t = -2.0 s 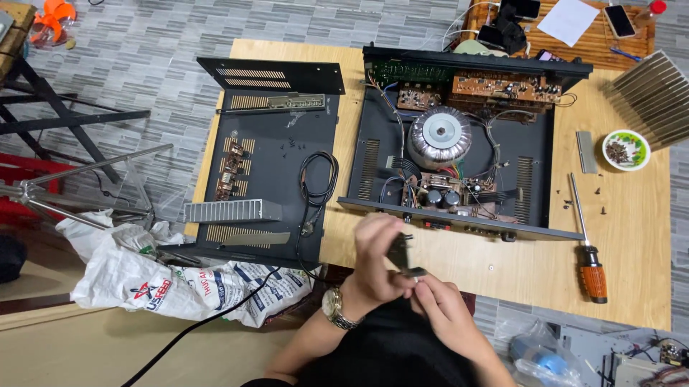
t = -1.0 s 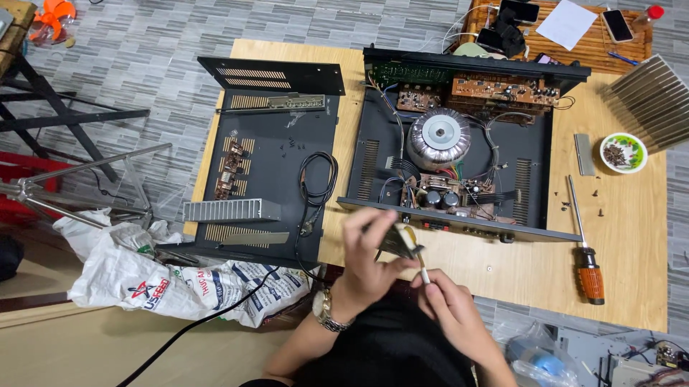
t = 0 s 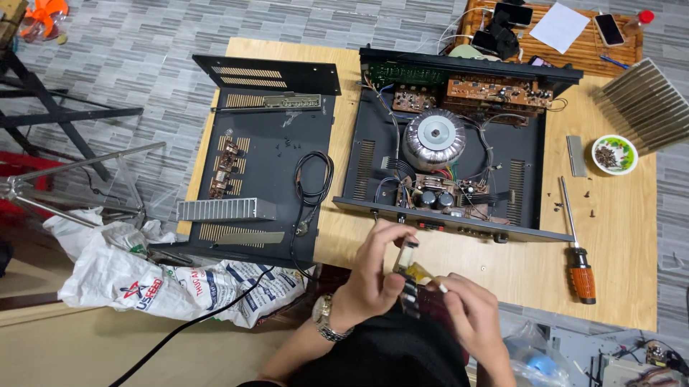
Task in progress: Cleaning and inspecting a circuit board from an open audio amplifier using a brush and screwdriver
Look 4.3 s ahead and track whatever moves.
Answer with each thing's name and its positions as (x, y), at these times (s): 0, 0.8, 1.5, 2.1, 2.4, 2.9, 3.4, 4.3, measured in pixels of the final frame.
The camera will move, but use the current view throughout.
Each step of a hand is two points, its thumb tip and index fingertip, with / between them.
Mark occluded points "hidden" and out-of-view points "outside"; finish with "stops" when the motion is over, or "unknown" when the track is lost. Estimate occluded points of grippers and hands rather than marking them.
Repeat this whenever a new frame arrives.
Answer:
narrow brown circuit board with white resistors: (408, 279) (403, 300) (390, 276) (385, 275) (393, 282) (391, 283) (393, 295) (392, 299)
toothbrush with white handle and yellow head: (435, 284) (429, 239) (461, 235) (455, 264) (435, 273) (442, 271) (461, 268) (453, 266)
left hand: (396, 282)/(411, 233) (412, 255)/(436, 250) (378, 230)/(407, 222) (369, 234)/(398, 223) (379, 248)/(408, 234) (381, 245)/(411, 235) (402, 244)/(430, 247) (396, 249)/(429, 259)
right hand: (447, 292)/(432, 286) (441, 257)/(438, 249) (486, 261)/(477, 267) (478, 281)/(468, 289) (458, 277)/(451, 280) (464, 275)/(456, 274) (497, 264)/(490, 269) (489, 255)/(481, 259)

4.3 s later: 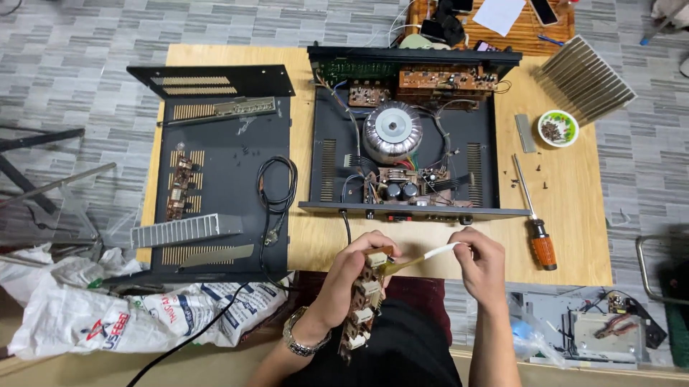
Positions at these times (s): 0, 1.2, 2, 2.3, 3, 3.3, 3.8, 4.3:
toothbrush with white handle and yellow head: (424, 256) (412, 274) (425, 257) (433, 257) (427, 266) (435, 260) (409, 281) (433, 270)
left hand: (362, 252)/(398, 255) (373, 264)/(408, 267) (357, 262)/(396, 262) (359, 265)/(398, 261) (349, 271)/(394, 266) (351, 271)/(394, 263) (356, 274)/(401, 268) (356, 271)/(399, 267)
right hand: (456, 241)/(449, 245) (448, 252)/(447, 257) (461, 239)/(455, 241) (470, 230)/(465, 233) (468, 248)/(466, 245) (472, 236)/(469, 239) (443, 263)/(443, 256) (475, 243)/(473, 247)

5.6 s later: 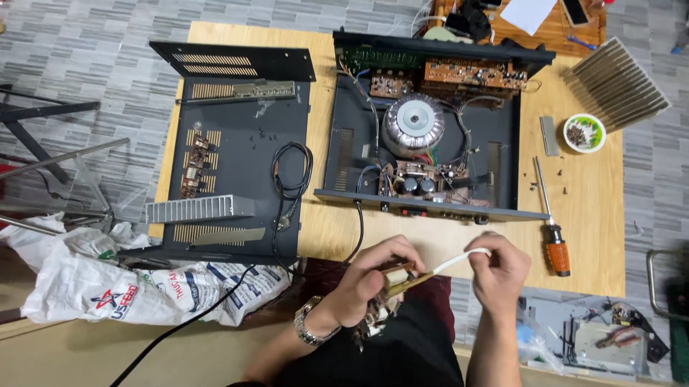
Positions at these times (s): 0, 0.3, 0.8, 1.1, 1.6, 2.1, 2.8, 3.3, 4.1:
narrow brown circuit board with white resistors: (383, 300) (385, 301) (381, 290) (376, 295) (389, 292) (353, 228) (356, 237) (344, 246) (351, 277)
toothbrush with white handle and yellow head: (433, 273) (434, 274) (442, 254) (436, 259) (421, 256) (398, 250) (386, 264) (384, 266) (368, 279)
left hand: (379, 275)/(420, 271) (383, 277)/(422, 273) (371, 246)/(416, 253) (367, 252)/(409, 254) (375, 237)/(407, 254) (317, 190)/(359, 192) (314, 224)/(362, 205) (294, 253)/(350, 222) (316, 339)/(349, 263)
right hand: (471, 253)/(468, 250) (474, 256)/(470, 249) (482, 228)/(479, 235) (474, 234)/(473, 240) (462, 236)/(460, 245) (423, 271)/(424, 286) (404, 273)/(409, 285) (405, 277)/(409, 290) (383, 283)/(390, 299)

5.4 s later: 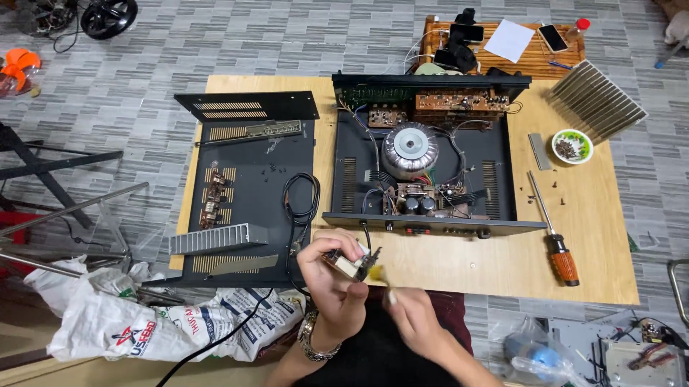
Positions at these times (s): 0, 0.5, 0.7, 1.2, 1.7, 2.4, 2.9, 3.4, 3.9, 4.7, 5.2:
narrow brown circuit board with white resistors: (353, 261) (361, 268) (357, 263) (357, 260) (356, 262) (351, 269) (305, 253) (326, 254) (324, 256) (326, 249) (323, 256)
toothbrush with white handle and yellow head: (389, 289) (392, 289) (401, 310) (398, 308) (397, 309) (390, 263) (396, 253) (376, 282) (377, 246) (386, 288) (374, 261)
left hand: (359, 288)/(339, 246) (377, 297)/(348, 257) (376, 284)/(344, 252) (372, 292)/(341, 255) (369, 295)/(340, 257) (366, 307)/(337, 265) (314, 269)/(293, 245) (338, 274)/(316, 254) (339, 280)/(314, 263) (346, 276)/(317, 263) (337, 278)/(313, 268)
right hand: (393, 302)/(392, 313) (397, 305)/(399, 314) (406, 325)/(408, 328) (403, 321)/(401, 324) (404, 321)/(403, 325) (392, 281)/(397, 298) (399, 275)/(399, 298) (379, 301)/(380, 312) (379, 273)/(393, 294) (389, 308)/(392, 319) (379, 287)/(387, 304)

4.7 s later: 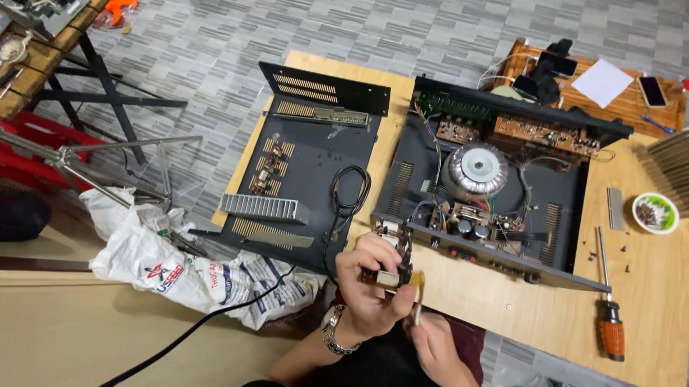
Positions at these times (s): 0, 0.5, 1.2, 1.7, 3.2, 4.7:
toothbrush with white handle and yellow head: (418, 307) (407, 276) (412, 284) (410, 282) (416, 280) (420, 294)
left hand: (409, 291)/(376, 267) (398, 289)/(370, 271) (408, 287)/(378, 269) (408, 287)/(378, 271) (405, 286)/(377, 269) (406, 281)/(395, 264)
right hand: (418, 329)/(414, 340) (407, 303)/(410, 322) (408, 300)/(410, 318) (407, 303)/(412, 321) (411, 302)/(416, 322) (417, 316)/(415, 329)

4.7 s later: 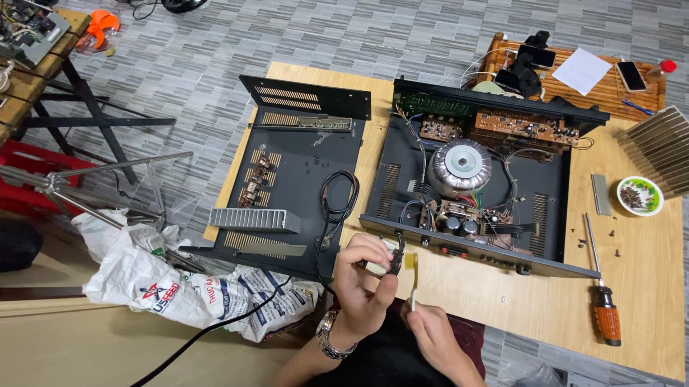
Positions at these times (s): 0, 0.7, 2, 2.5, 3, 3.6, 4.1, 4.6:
toothbrush with white handle and yellow head: (415, 290) (409, 310) (412, 273) (408, 278) (429, 266) (414, 280) (417, 282) (420, 277)
left hand: (390, 277)/(380, 262) (396, 285)/(379, 268) (398, 294)/(380, 270) (391, 294)/(373, 269) stops
right hand: (412, 313)/(412, 327) (407, 329)/(405, 338) (408, 300)/(411, 320) (409, 322)/(406, 343) (418, 292)/(408, 283) (414, 300)/(411, 317) stops

